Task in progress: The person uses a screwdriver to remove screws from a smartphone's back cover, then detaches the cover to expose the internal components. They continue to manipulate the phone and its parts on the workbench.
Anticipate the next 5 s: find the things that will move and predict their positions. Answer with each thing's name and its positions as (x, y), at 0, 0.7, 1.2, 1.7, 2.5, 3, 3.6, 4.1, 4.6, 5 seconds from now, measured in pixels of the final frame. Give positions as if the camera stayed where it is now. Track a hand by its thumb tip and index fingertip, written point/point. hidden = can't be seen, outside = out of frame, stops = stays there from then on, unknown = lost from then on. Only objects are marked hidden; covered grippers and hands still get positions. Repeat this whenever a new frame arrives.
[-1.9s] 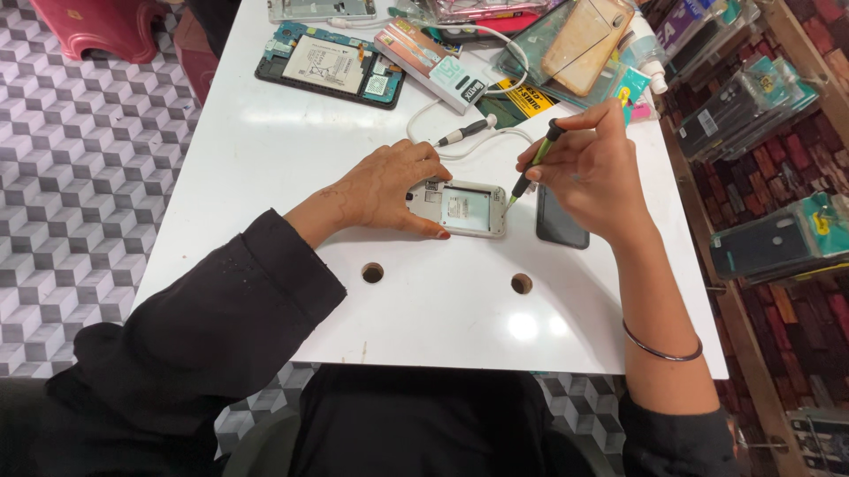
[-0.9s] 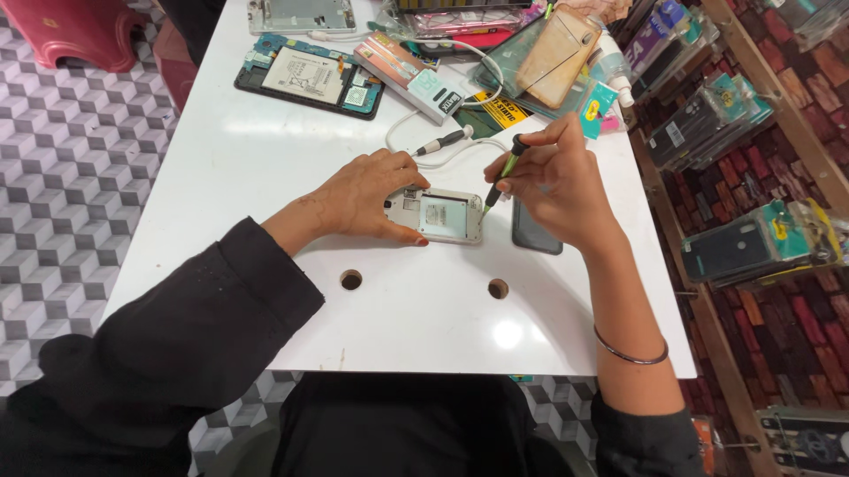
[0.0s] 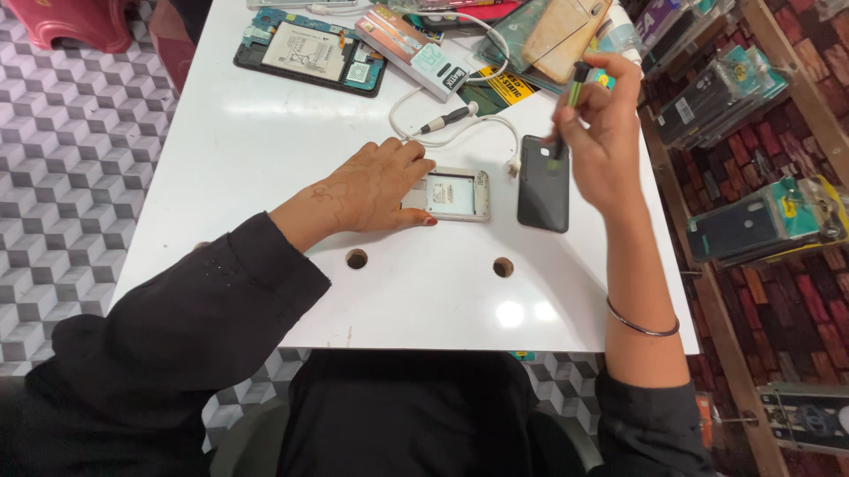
green and black screwdriver: (566, 113) (546, 174) (530, 185) (510, 200) (513, 199) (512, 198) (512, 182) (537, 143) (520, 151) (514, 159)
right hand: (558, 106)/(587, 65) (534, 188)/(535, 178) (512, 200)/(510, 187) (499, 215)/(489, 198) (493, 217)/(492, 200) (495, 214)/(488, 193) (504, 207)/(492, 164) (513, 158)/(565, 90) (504, 171)/(542, 119) (503, 185)/(538, 123)

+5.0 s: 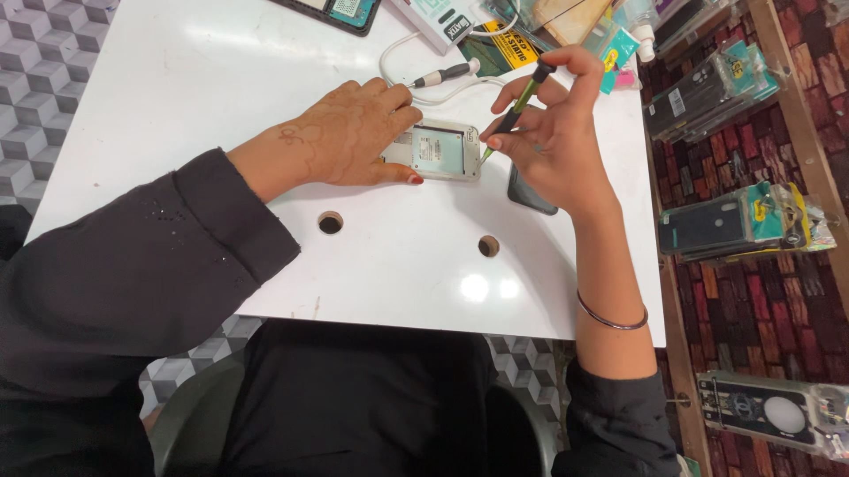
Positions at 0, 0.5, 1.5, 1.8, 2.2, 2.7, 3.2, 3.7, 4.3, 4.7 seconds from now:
green and black screwdriver: (515, 110) (511, 113) (499, 121) (502, 123) (504, 124) (502, 121) (506, 123) (509, 124) (508, 131) (504, 123)
left hand: (415, 182)/(410, 118) (415, 184)/(409, 119) (413, 183)/(407, 117) (414, 182)/(410, 117) (414, 81)/(387, 3) (413, 183)/(422, 136) (416, 186)/(408, 135) (415, 183)/(403, 139) stops
right hand: (498, 140)/(547, 70) (493, 141)/(538, 66) (475, 142)/(525, 76) (474, 131)/(537, 82) (497, 126)/(533, 85) (498, 130)/(538, 90) (523, 117)/(552, 96) (523, 106)/(558, 100) (513, 114)/(559, 108) (498, 132)/(552, 98)

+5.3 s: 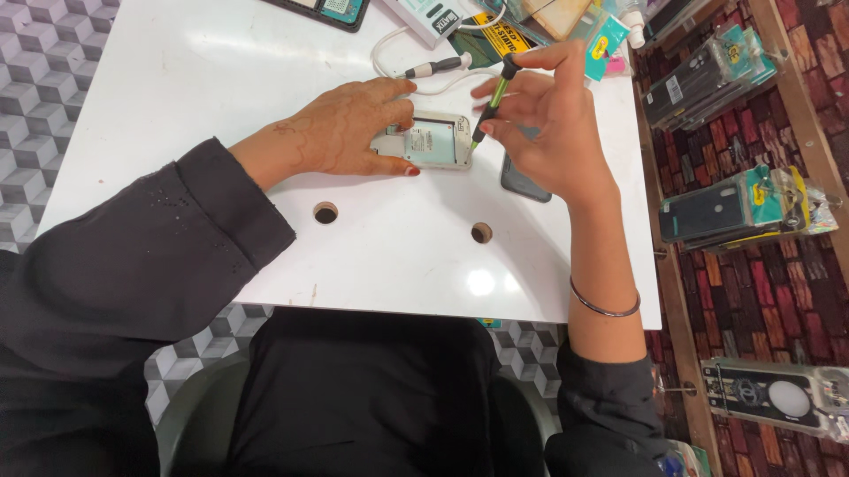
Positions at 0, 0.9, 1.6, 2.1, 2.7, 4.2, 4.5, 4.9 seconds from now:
left hand: (410, 174)/(399, 132) (409, 176)/(399, 133) (409, 173)/(400, 133) (412, 176)/(408, 132) (413, 178)/(402, 142) (414, 178)/(412, 131) (415, 178)/(419, 113) (415, 176)/(412, 137)
right hand: (485, 125)/(528, 69) (489, 115)/(544, 80) (486, 118)/(542, 78) (491, 114)/(543, 83) (486, 115)/(544, 75) (483, 125)/(530, 81) (478, 120)/(529, 70) (469, 109)/(520, 43)

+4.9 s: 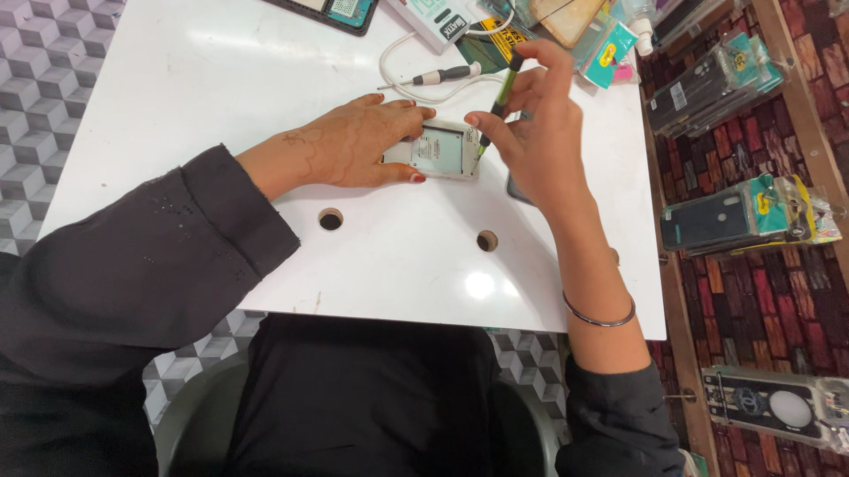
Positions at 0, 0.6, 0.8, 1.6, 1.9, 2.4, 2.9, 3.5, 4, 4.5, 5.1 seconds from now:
green and black screwdriver: (497, 106) (559, 103) (579, 103) (450, 140) (450, 154) (448, 137) (470, 133) (467, 142) (466, 147) (463, 150) (472, 153)
white smartphone: (419, 147) (425, 153) (410, 160) (440, 194) (443, 194) (446, 192) (445, 193) (447, 194) (446, 200) (449, 200) (457, 194)
black phone back cover: (532, 163) (535, 153) (545, 144) (453, 161) (448, 177) (450, 191) (444, 191) (447, 192) (446, 198) (450, 199) (457, 193)
left hand: (418, 181)/(415, 142) (384, 158)/(417, 182) (369, 137)/(397, 163) (395, 136)/(391, 113) (403, 137)/(397, 116) (420, 129)/(399, 128) (418, 161)/(411, 134) (421, 170)/(421, 134) (424, 175)/(430, 141) (427, 184)/(421, 145) (421, 176)/(426, 139)
right hand: (473, 115)/(525, 50) (508, 156)/(585, 92) (520, 148)/(595, 82) (458, 167)/(436, 115) (411, 196)/(437, 122) (389, 217)/(440, 111) (408, 178)/(463, 101) (413, 222)/(450, 117) (413, 224)/(450, 121) (417, 231)/(457, 162) (433, 177)/(454, 177)

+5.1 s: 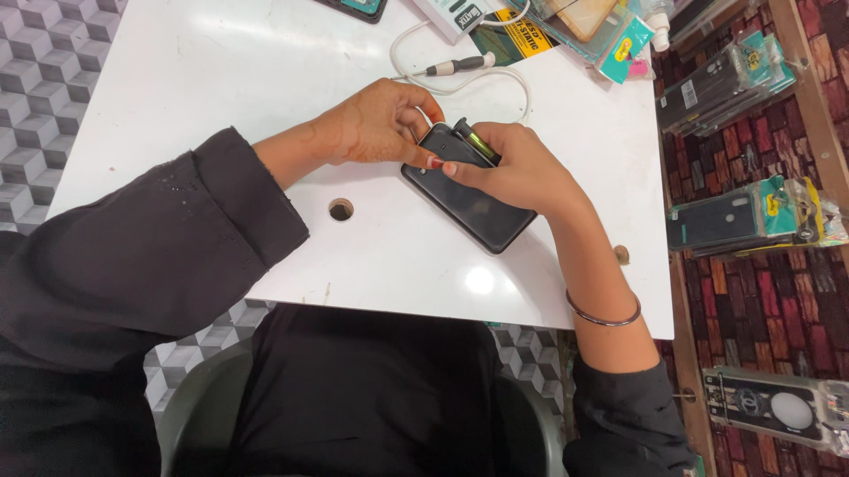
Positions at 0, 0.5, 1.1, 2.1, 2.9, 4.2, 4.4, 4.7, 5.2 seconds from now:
green and black screwdriver: (486, 148) (505, 137) (537, 114) (493, 150) (517, 120) (470, 202) (471, 197) (485, 142) (502, 133)
white smartphone: (468, 189) (465, 188) (462, 192) (462, 189) (467, 136) (455, 123) (449, 121) (440, 119) (450, 98)
black phone back cover: (468, 188) (465, 187) (462, 191) (462, 189) (467, 136) hidden hidden hidden hidden
left hand: (433, 170)/(439, 133) (437, 176)/(439, 128) (418, 213)/(444, 149) (437, 183)/(444, 156) (437, 140)/(439, 126) (441, 73)/(431, 70) (438, 69)/(424, 68) (441, 68)/(411, 86) (440, 70)/(431, 71)
right hand: (445, 171)/(466, 172) (460, 147)/(488, 140) (502, 95)/(523, 121) (453, 218)/(483, 167) (469, 128)/(485, 134) (553, 72)/(428, 120) (532, 75)/(443, 104) (457, 135)/(472, 91) (471, 107)/(503, 88)

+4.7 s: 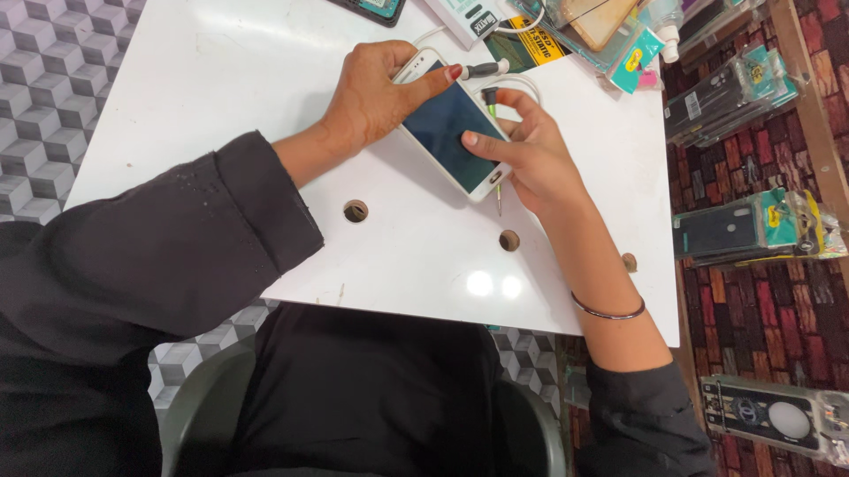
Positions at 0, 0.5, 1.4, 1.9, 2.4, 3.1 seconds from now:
green and black screwdriver: (495, 148) (511, 140) (494, 177) (505, 171) (525, 152) (538, 154)
white smartphone: (451, 125) (462, 105) (426, 108) (481, 110) (513, 105) (519, 100)
black phone back cover: hidden hidden (426, 107) (482, 108) (513, 104) (519, 98)
opened black phone with blue circuit board: (359, 4) (359, 4) (359, 4) (359, 4) (351, 9) (342, 13)
left hand: (454, 76)/(424, 92) (453, 78)/(444, 79) (412, 52)/(420, 65) (381, 45)/outside unknown
right hand: (468, 140)/(482, 99) (482, 114)/(513, 97) (464, 153)/(461, 120) (474, 145)/(459, 105) (494, 145)/(507, 102) (465, 154)/(528, 90)

